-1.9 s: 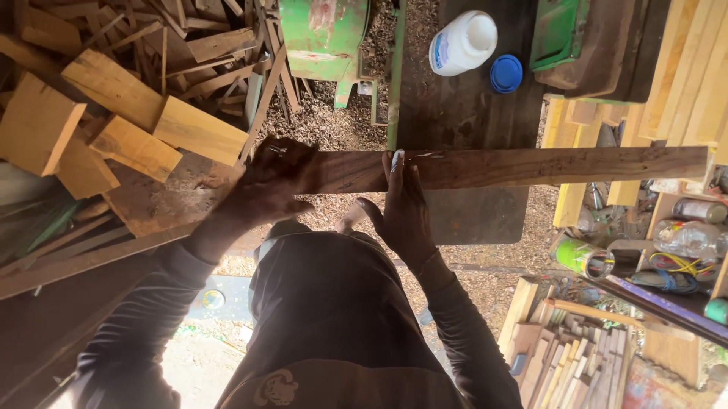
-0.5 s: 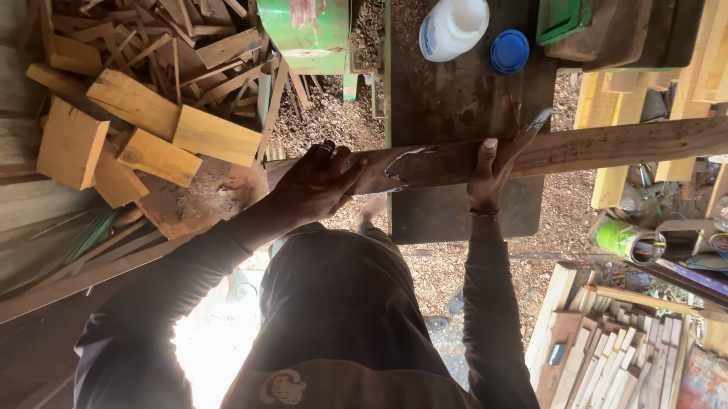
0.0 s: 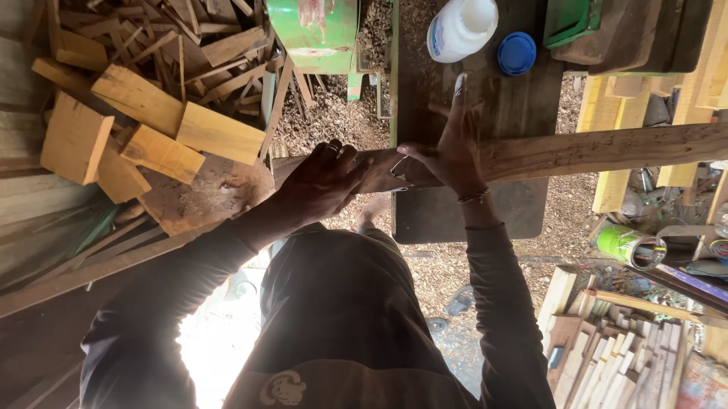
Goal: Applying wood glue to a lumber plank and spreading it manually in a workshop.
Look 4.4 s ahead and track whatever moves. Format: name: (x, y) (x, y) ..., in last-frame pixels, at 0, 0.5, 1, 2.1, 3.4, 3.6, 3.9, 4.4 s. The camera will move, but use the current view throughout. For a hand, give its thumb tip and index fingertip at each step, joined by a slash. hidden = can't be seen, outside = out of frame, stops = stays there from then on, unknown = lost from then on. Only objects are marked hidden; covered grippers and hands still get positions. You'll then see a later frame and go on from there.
long dark wooden plank: (523, 157) (523, 156) (521, 157) (486, 157) (522, 150) stops
short dark wood block: (339, 174) (336, 173) (327, 182) (290, 194) (378, 192) stops
blue glue jar lid: (516, 53) (516, 53) (516, 53) (516, 53) (516, 53) (523, 54) (531, 59) (474, 3)
left hand: (359, 189)/(367, 156) (355, 183)/(367, 156) (310, 215)/(303, 147) (305, 205)/(280, 151) (527, 88)/(529, 44) (508, 72)/(517, 48) (518, 62)/(528, 48) outside
right hand: (399, 150)/(472, 79) (399, 151)/(459, 77) (399, 151)/(463, 81) (352, 202)/(347, 133) (680, 335)/(662, 261) (679, 342)/(658, 266) (686, 350)/(667, 279) (681, 324)/(678, 274)

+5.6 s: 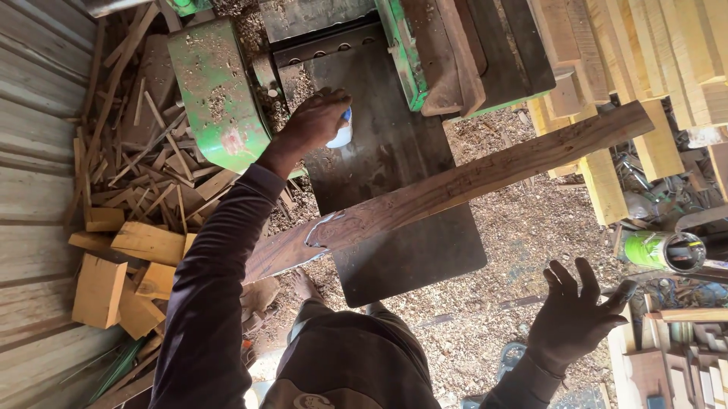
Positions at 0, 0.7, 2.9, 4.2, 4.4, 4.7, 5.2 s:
long dark wooden plank: (438, 191) (438, 191) (424, 168) (401, 224) (400, 221) (400, 219) (401, 215)
short dark wood block: (275, 254) (275, 254) (286, 231) (262, 290) (262, 289) (262, 286) (260, 283)
left hand: (345, 124)/(348, 99) (246, 204)/(185, 154) (305, 232)/(275, 262) (289, 253)/(280, 269) (290, 252)/(279, 269) (288, 246)/(279, 267) (293, 239)/(279, 264)
right hand: (621, 322)/(624, 285) (372, 246)/(394, 205) (439, 204)/(421, 149) (246, 286)/(170, 283) (247, 285)/(172, 287) stops

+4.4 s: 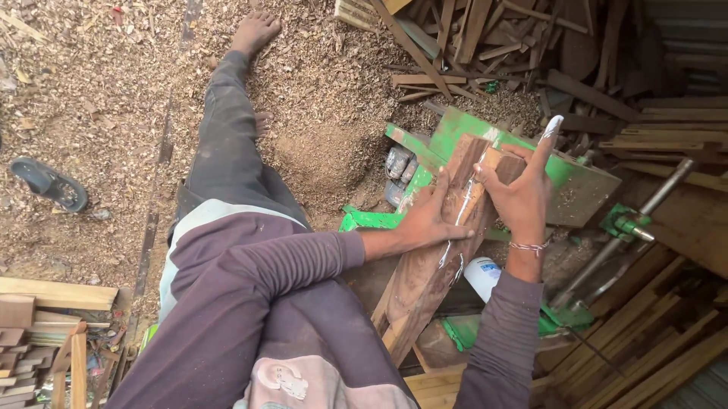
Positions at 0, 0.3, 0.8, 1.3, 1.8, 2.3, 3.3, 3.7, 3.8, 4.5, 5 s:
long dark wooden plank: (409, 312) (409, 311) (410, 311) (403, 322) (401, 324) (397, 336) (403, 339) (399, 342) (397, 338) (399, 327) (396, 333)
short dark wood block: (478, 210) (479, 209) (479, 205) (484, 204) (484, 202) (487, 201) stops
left hand: (471, 235)/(437, 165) (474, 233)/(439, 166) (470, 231)/(439, 165) (474, 234)/(438, 164) (470, 240)/(435, 163) (467, 242)/(435, 167) (463, 249)/(424, 181) stops
right hand: (477, 168)/(564, 120) (479, 167)/(563, 119) (478, 166)/(558, 120) (478, 172)/(574, 132) (475, 171)/(569, 145) (485, 232)/(532, 197) (468, 255)/(506, 219) (467, 255)/(510, 217) (471, 256)/(520, 213) (473, 202)/(567, 152) (478, 234)/(542, 205)

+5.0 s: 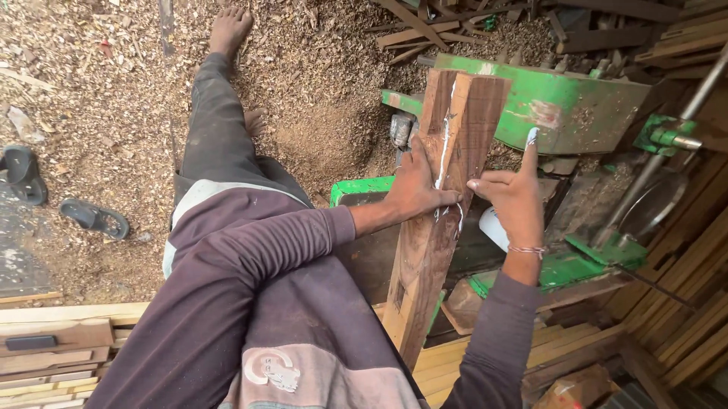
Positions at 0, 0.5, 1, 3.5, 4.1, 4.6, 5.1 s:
long dark wooden plank: (409, 301) (411, 307) (416, 305) (511, 220) (509, 225) (469, 245) (491, 240)
short dark wood block: (470, 139) (468, 137) (468, 139) (515, 112) (516, 112) (506, 110) (504, 109)
left hand: (459, 200)/(407, 137) (472, 173)/(410, 102) (465, 175)/(415, 103) (506, 152)/(504, 153) (506, 154)/(504, 154) (496, 150)/(493, 155) (490, 144)/(489, 148)
right hand: (473, 183)/(541, 136) (472, 180)/(539, 123) (472, 179)/(536, 117) unknown

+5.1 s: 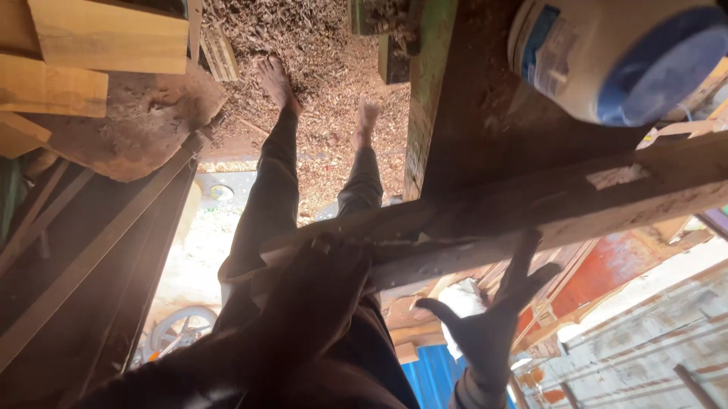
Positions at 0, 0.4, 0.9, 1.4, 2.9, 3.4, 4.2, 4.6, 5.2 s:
long dark wooden plank: (546, 210) (562, 226) (582, 242) (603, 255) (659, 295) (650, 300) (635, 314) (583, 311) (587, 312)
short dark wood block: (307, 278) (323, 274) (310, 264) (319, 265) (323, 241) (333, 233) (347, 211) (347, 211) (333, 206)
left hand: (353, 294)/(364, 246) (378, 292)/(401, 253) (403, 285)/(421, 263) (425, 301)/(438, 264) (453, 278)/(477, 260) (453, 290)/(464, 269) (433, 357)/(411, 357) (340, 359)/(282, 370) (386, 320)/(405, 300)
right hand: (412, 299)/(544, 255) (464, 272)/(588, 240) (502, 273)/(596, 249) (510, 277)/(630, 278) (523, 293)/(640, 290) (516, 284)/(625, 270) (516, 291)/(622, 276) (445, 320)/(481, 276) (424, 313)/(439, 253)

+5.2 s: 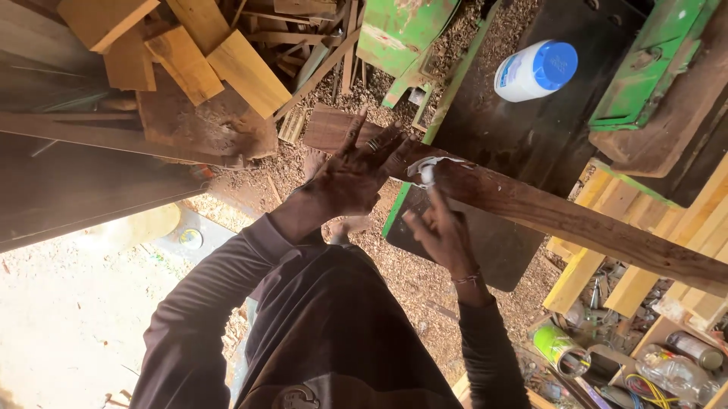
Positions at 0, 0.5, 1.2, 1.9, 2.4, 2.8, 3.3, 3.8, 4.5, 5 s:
long dark wooden plank: (529, 209) (527, 211) (525, 206) (525, 208) (515, 206) (515, 209) (518, 207) (512, 211) (534, 209) (534, 169)
left hand: (377, 193)/(412, 142) (360, 179)/(406, 137) (392, 160)/(409, 110) (394, 165)/(429, 144) (394, 164)/(421, 150) (393, 162)/(414, 151) (393, 161)/(421, 139) (393, 161)/(417, 148) (394, 159)/(422, 133) (320, 46)/(331, 18)
right hand: (403, 215)/(429, 174) (398, 209)/(423, 173) (373, 222)/(404, 194) (355, 190)/(407, 186) (341, 190)/(385, 183) (328, 181)/(364, 172) (295, 180)/(336, 159) (301, 167)/(346, 165) (305, 208)/(322, 190) (444, 168)/(443, 123)

